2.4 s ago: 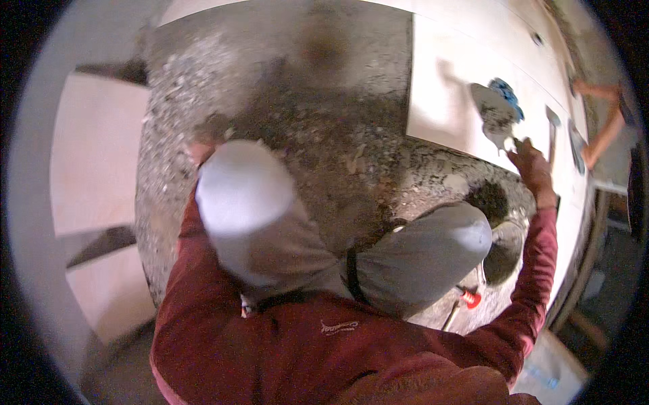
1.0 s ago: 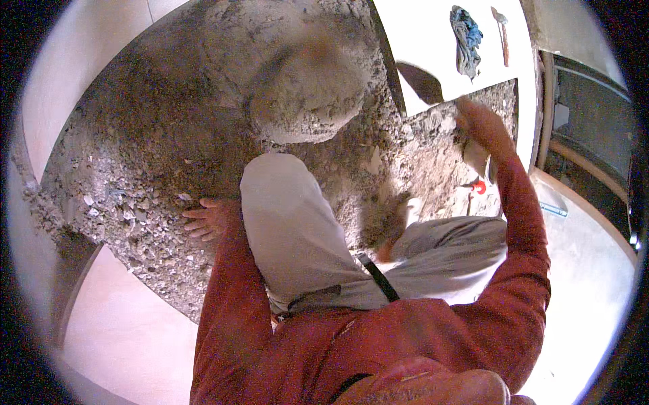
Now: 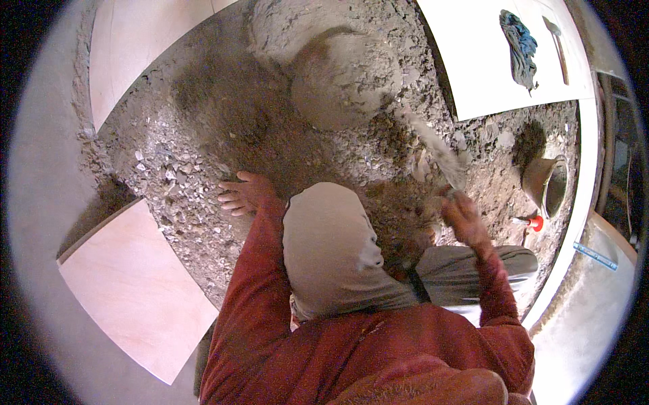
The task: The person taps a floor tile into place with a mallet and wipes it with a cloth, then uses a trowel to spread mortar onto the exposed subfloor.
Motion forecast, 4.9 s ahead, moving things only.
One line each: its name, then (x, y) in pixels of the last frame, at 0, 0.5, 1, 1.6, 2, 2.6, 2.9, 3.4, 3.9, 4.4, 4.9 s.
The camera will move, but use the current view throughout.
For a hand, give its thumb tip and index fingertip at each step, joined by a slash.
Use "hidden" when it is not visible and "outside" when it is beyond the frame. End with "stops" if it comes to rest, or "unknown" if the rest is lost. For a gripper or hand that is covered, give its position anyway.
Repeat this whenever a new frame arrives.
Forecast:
metal trowel with wooden handle: (443, 164) (317, 108) (383, 103) (384, 86) (375, 42) (270, 53) (288, 51) (305, 45) (322, 25) (354, 22) (393, 56)
right hand: (442, 208)/(443, 198) (306, 155)/(325, 143) (373, 134)/(383, 139) (383, 108)/(376, 122) (379, 95)/(383, 77) (275, 66)/(281, 68) (299, 54)/(301, 59) (327, 46)/(326, 54) (346, 26)/(346, 32) (379, 26)/(373, 36) (423, 90)/(422, 72)

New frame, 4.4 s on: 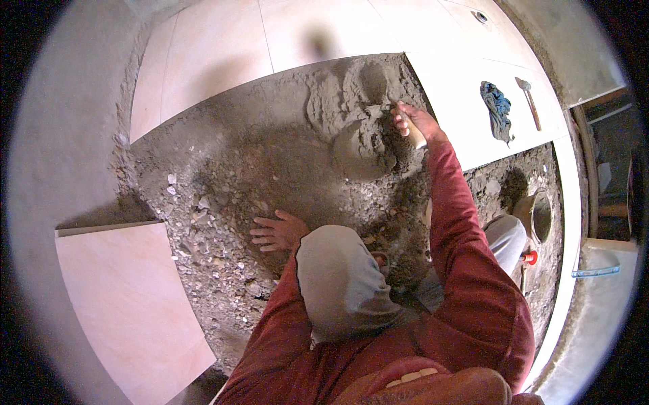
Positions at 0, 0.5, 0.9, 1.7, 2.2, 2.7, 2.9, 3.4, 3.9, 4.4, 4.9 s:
metal trowel with wooden handle: (383, 99) (408, 125) (403, 105) (379, 103) (336, 111) (328, 107) (314, 93) (361, 90) (353, 162) (405, 150) (453, 162)
left hand: (276, 213)/(254, 221) (278, 214)/(256, 222) (271, 218)/(251, 225) (277, 220)/(256, 225) (275, 221)/(253, 226) (276, 221)/(255, 226) (278, 218)/(256, 222) (277, 218)/(255, 224) (276, 219)/(254, 225) (262, 216)/(243, 224) (271, 214)/(251, 221)
right hand: (400, 102)/(395, 110) (429, 150)/(428, 136) (409, 108)/(413, 106) (391, 105)/(392, 116) (368, 134)/(367, 121) (367, 126)/(359, 118) (339, 101)/(338, 89) (373, 95)/(377, 94) (363, 168)/(368, 161) (396, 160)/(395, 165) (461, 177)/(458, 176)

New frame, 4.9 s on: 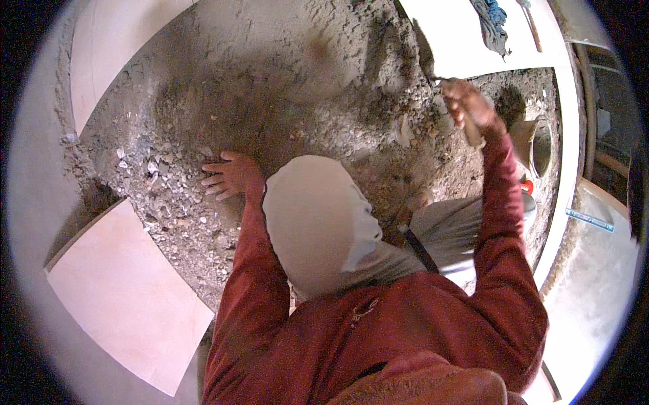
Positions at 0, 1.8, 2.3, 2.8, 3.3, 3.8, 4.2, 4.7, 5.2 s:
metal trowel with wooden handle: (432, 71) (426, 75) (339, 1) (371, 16) (332, 13) (407, 68) outside outside outside
right hand: (443, 90)/(441, 88) (420, 91)/(417, 95) (337, 1)/(333, 4) (366, 23)/(363, 28) (331, 25)/(329, 28) (398, 68)/(397, 74) outside outside outside

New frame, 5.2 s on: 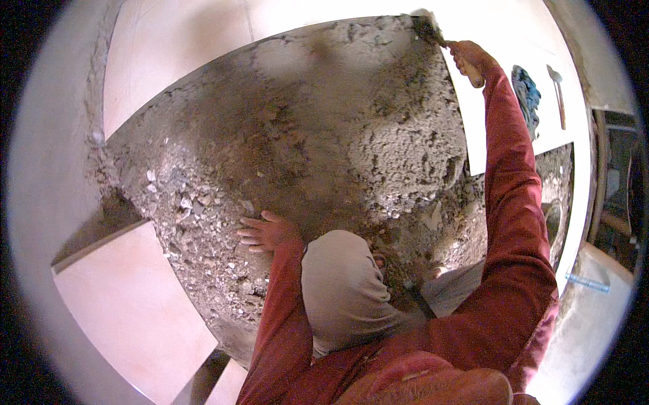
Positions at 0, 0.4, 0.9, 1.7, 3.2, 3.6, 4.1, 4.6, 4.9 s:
metal trowel with wooden handle: (438, 38) (316, 67) (347, 59) (287, 75) (372, 51) (375, 44) (437, 46) (385, 44) (332, 44)
right hand: (446, 44)/(446, 51) (334, 70)/(341, 78) (359, 69)/(356, 80) (293, 87)/(297, 93) (368, 66)/(369, 68) (410, 59)/(405, 52) (455, 68)/(454, 60) (401, 62)/(394, 51) (322, 38)/(321, 29)

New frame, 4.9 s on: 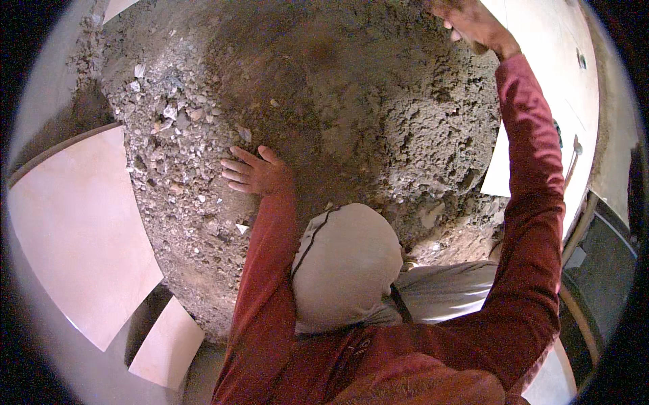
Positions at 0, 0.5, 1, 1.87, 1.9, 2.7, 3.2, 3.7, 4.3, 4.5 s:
metal trowel with wooden handle: (428, 6) (495, 44) (531, 75) (479, 219) (483, 222) (438, 132) (441, 169) (332, 137) (420, 176) (461, 188)
left hand: (256, 149)/(229, 151) (259, 145)/(230, 148) (252, 147)/(225, 148) (257, 140)/(231, 144) (255, 140)/(229, 144) stops
right hand: outside (467, 15)/(471, 7) (527, 86)/(528, 91) (464, 248)/(473, 247) (465, 246)/(476, 242) (445, 145)/(432, 144) (435, 194)/(426, 194) (340, 153)/(335, 158) (425, 222)/(432, 204) (453, 223)/(464, 211)

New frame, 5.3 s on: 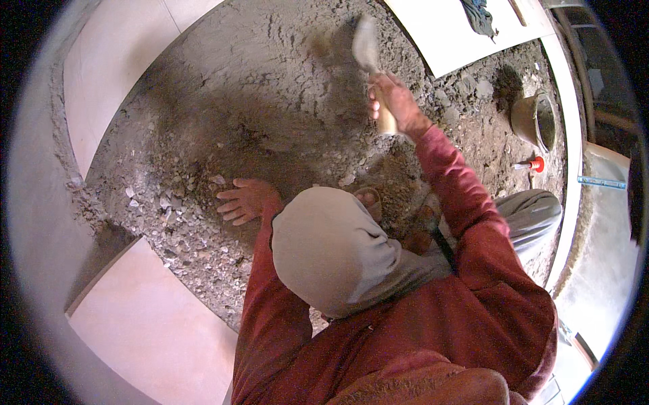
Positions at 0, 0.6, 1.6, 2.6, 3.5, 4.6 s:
metal trowel with wooden handle: (369, 59) (401, 30) (345, 19) (394, 51) (424, 81) outside
right hand: (377, 77)/(370, 80) (414, 55)/(414, 43) (362, 31)/(354, 40) (392, 60)/(387, 65) (416, 94)/(414, 99) outside

